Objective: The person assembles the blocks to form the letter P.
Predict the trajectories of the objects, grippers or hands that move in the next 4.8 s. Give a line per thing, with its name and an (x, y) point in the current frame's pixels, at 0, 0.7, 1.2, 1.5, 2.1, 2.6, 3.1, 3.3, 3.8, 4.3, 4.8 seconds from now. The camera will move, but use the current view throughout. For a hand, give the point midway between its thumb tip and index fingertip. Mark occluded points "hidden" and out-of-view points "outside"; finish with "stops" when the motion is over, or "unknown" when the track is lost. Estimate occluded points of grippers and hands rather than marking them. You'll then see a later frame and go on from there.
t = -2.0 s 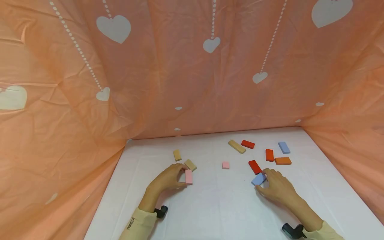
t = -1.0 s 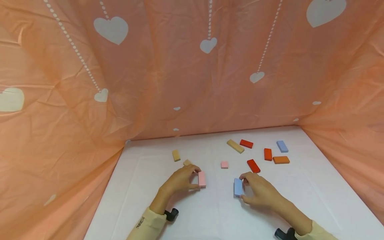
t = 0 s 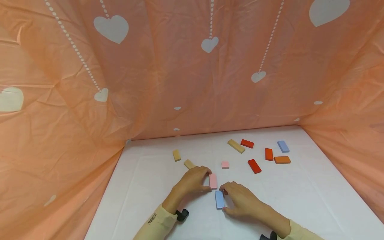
short tan wooden block: (189, 164) (189, 164) (189, 164) (189, 164) (189, 164) (189, 164) (190, 165) (190, 165) (191, 164) (191, 165) (204, 168)
left hand: (209, 183) (209, 182) (211, 183) (211, 183) (210, 181) (193, 167) (187, 165) (187, 167) (187, 166) (188, 166) (200, 169)

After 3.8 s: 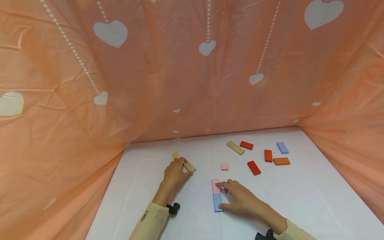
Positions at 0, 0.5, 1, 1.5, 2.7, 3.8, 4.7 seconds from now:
short tan wooden block: (190, 167) (190, 167) (203, 170) (210, 173) (213, 173) stops
left hand: (186, 168) (187, 169) (200, 171) (207, 174) (209, 173) (179, 157) (174, 158)

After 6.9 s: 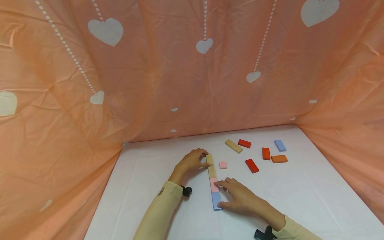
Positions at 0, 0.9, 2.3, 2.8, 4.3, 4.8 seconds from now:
left hand: (207, 160) (206, 161) (209, 175) stops
right hand: (213, 195) (215, 190) (231, 149) (229, 148) stops

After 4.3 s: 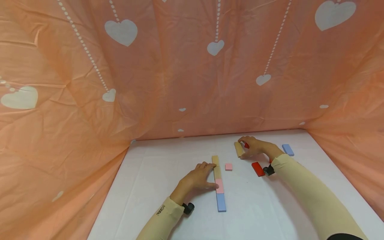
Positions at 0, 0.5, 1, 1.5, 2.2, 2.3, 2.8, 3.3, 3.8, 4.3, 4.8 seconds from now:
long tan wooden block: (239, 149) (236, 149) (225, 147) (218, 147) (215, 148) stops
right hand: (237, 150) (234, 149) (223, 147) (215, 147) (212, 149) (212, 149) (212, 148) (222, 144) (238, 145) (249, 147) (251, 148)

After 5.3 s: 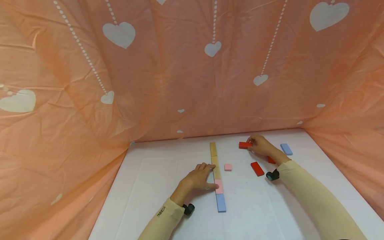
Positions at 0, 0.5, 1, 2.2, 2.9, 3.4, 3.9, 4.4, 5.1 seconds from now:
red block: (245, 145) (236, 144) (226, 144) (222, 144) stops
right hand: (246, 146) (235, 145) (226, 144) (222, 144) (221, 144) (229, 143) (241, 150) (250, 160) (254, 171)

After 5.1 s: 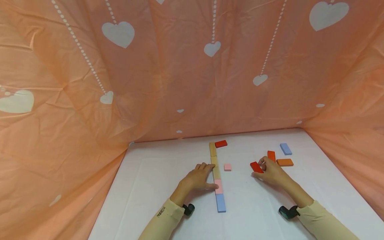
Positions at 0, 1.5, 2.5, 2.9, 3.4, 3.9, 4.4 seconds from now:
red block: (256, 167) (240, 151) (235, 143) stops
right hand: (253, 171) (239, 153) (232, 145) (232, 145) (232, 144) (234, 143) (242, 145)

